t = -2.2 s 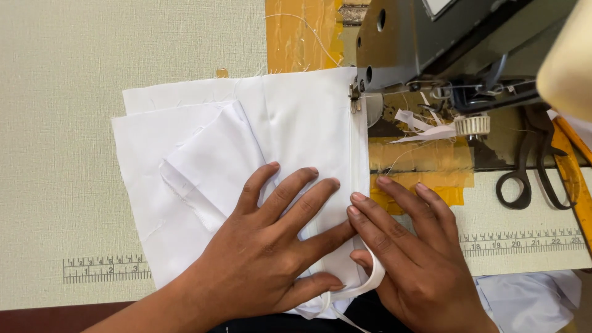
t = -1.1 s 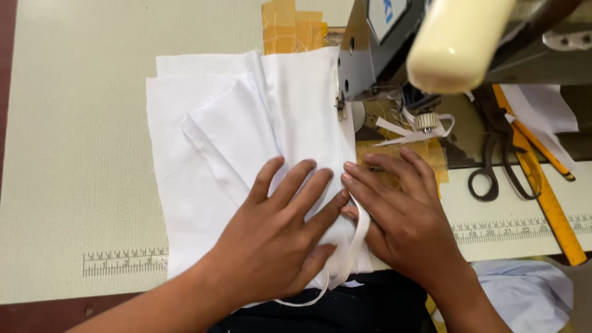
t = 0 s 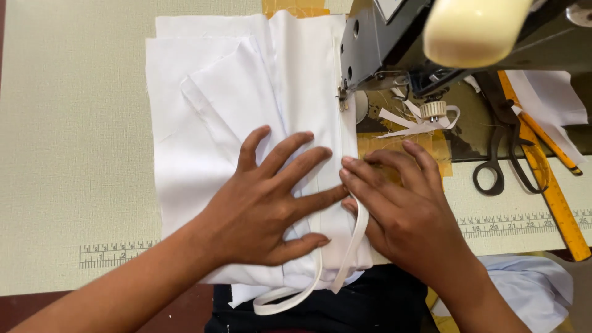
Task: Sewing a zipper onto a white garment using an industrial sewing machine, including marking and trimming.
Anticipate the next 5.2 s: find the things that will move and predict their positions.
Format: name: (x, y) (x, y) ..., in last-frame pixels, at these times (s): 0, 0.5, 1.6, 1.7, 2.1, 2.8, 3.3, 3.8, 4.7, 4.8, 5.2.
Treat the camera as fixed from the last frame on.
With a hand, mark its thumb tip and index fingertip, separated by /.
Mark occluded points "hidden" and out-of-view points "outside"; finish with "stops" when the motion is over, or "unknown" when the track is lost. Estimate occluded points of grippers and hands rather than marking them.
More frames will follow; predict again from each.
white garment: (257, 134) (256, 139) (257, 141) (256, 140) (255, 137) (259, 127) (258, 121) (255, 112) (258, 109) (257, 106) (264, 120)
white zipper: (346, 176) (347, 169) (349, 167) (348, 166) (348, 165) (350, 153) (347, 149) (347, 141) (348, 133) (347, 132) (346, 143)
left hand: (328, 240)/(343, 191) (326, 249)/(347, 199) (325, 134)/(333, 97) (326, 134)/(334, 97) (329, 135)/(332, 92) (338, 248)/(353, 198) (331, 247)/(347, 205) (325, 234)/(347, 189) (319, 227)/(345, 181) (319, 224)/(344, 186) (323, 242)/(307, 249)
right hand: (355, 197)/(344, 170) (358, 217)/(345, 192) (348, 206)/(343, 178) (348, 205)/(342, 178) (348, 204)/(343, 174) (361, 218)/(352, 190) (356, 215)/(345, 190) (356, 206)/(350, 174) (350, 203)/(347, 170) (355, 211)/(349, 171) (368, 252)/(350, 226)

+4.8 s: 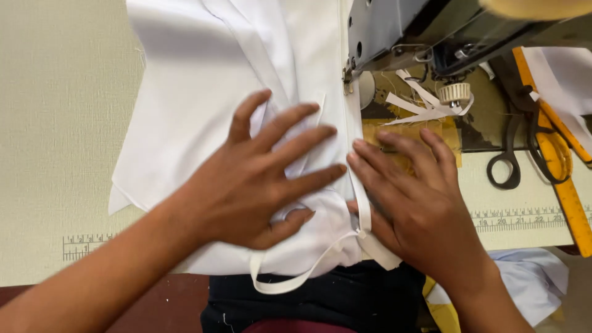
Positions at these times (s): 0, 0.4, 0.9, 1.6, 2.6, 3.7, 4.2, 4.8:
white garment: (252, 88) (258, 103) (256, 114) (256, 158) (282, 142) (313, 148) (293, 113) (253, 115)
white zipper: (350, 118) (349, 130) (349, 138) (349, 130) (344, 146) (387, 148) (396, 145) (361, 154)
left hand: (317, 217)/(345, 178) (321, 239)/(304, 246) (332, 278)/(329, 278) (180, 229)/(141, 220) unknown
right hand: (355, 204)/(350, 162) (369, 248)/(350, 220) (369, 255)/(358, 225) (356, 287)/(365, 272) (349, 302)/(357, 270) (415, 292)/(395, 275) outside/(389, 293) outside/(385, 280)

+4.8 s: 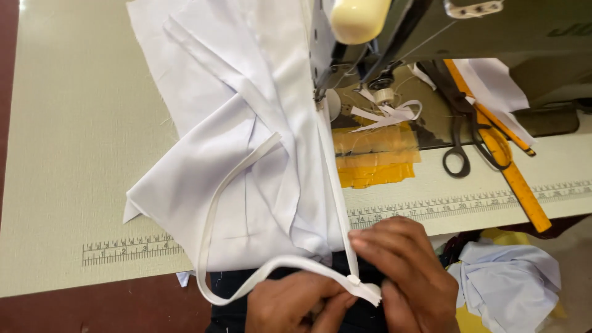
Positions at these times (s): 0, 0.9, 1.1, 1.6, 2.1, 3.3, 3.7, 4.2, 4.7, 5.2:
white garment: (245, 125) (252, 140) (252, 140) (249, 138) (250, 120) (252, 131) (253, 132) (253, 129) (255, 116) (257, 118)
white zipper: (327, 148) (324, 149) (324, 148) (320, 140) (317, 122) (319, 129) (318, 129) (319, 125) (319, 114) (318, 115)
left hand: (352, 287)/(348, 288) (310, 267)/(327, 229) (307, 270)/(325, 232) (304, 273)/(320, 230) (305, 228)/(317, 194) (311, 233)/(305, 203) (307, 231)/(311, 199) (306, 230)/(312, 197) (317, 201)/(309, 182) (322, 197)/(316, 203)
right hand: (386, 285)/(354, 242) (339, 252)/(330, 227) (348, 251)/(329, 228) (355, 243)/(325, 220) (338, 207)/(322, 187) (342, 220)/(325, 204) (341, 217)/(323, 205) (343, 216)/(324, 201) (344, 190)/(328, 177) (353, 190)/(332, 182)

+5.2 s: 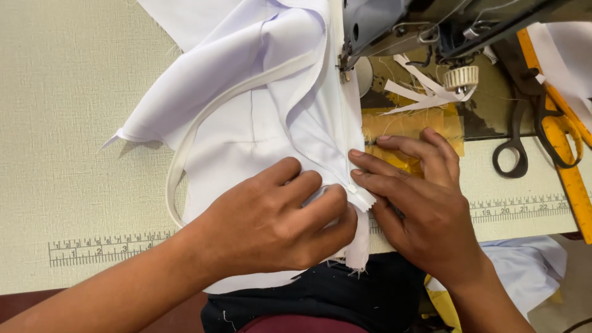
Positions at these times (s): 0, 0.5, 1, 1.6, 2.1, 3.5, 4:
white garment: (259, 88) (261, 92) (265, 92) (263, 86) (255, 88) (243, 71) (247, 60)
white zipper: (344, 88) (346, 93) (349, 94) (349, 89) (340, 88) (334, 37) (335, 32)
left hand: (345, 207)/(335, 210) (350, 180)/(332, 193) (347, 171)/(328, 183) (333, 176)/(340, 166) (325, 173)/(341, 154) (320, 97)/(331, 67) (320, 118)/(336, 100)
right hand: (379, 189)/(355, 178) (368, 186)/(363, 186) (368, 189)/(356, 177) (366, 190)/(355, 184) (367, 199)/(351, 182) (362, 144)/(348, 136) (361, 145)/(347, 132)

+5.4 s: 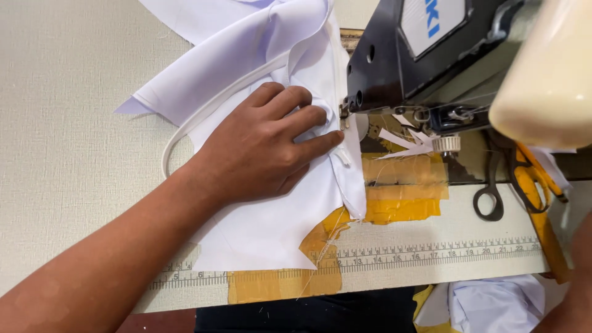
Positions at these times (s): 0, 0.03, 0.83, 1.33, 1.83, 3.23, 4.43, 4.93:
white garment: (257, 102) (256, 101) (240, 89) (177, 156) (175, 148) (177, 172) outside outside
white zipper: (336, 74) (335, 73) (325, 70) (265, 133) (265, 124) (250, 183) outside outside
left hand: (322, 141)/(341, 134) (322, 142)/(340, 135) (309, 168)/(337, 156) (210, 272)/(254, 252) outside/(263, 260) outside unknown

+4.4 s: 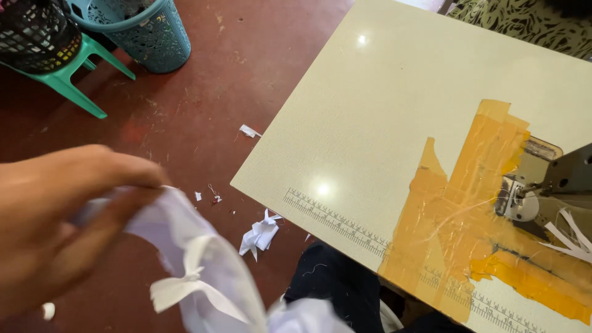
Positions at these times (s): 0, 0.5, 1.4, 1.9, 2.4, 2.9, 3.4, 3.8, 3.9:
white garment: (222, 282) (292, 303) (387, 261) (391, 260) (371, 258) (372, 263) (436, 285) (451, 265) (403, 261)
white zipper: (194, 276) (301, 317) (432, 289) (429, 289) (431, 296) (430, 292) (529, 331) (480, 285) (431, 278)
left hand: (153, 194)/(167, 184) (263, 270)/(307, 259) (412, 206)/(436, 189) (434, 197)/(440, 195) (446, 194)/(459, 169) (444, 213)/(449, 166) (499, 231)/(490, 209) (517, 177)/(562, 114) (464, 179)/(505, 109)
right hand: (309, 317)/(297, 292) (328, 329)/outside outside outside outside (388, 317)/(392, 286) unknown

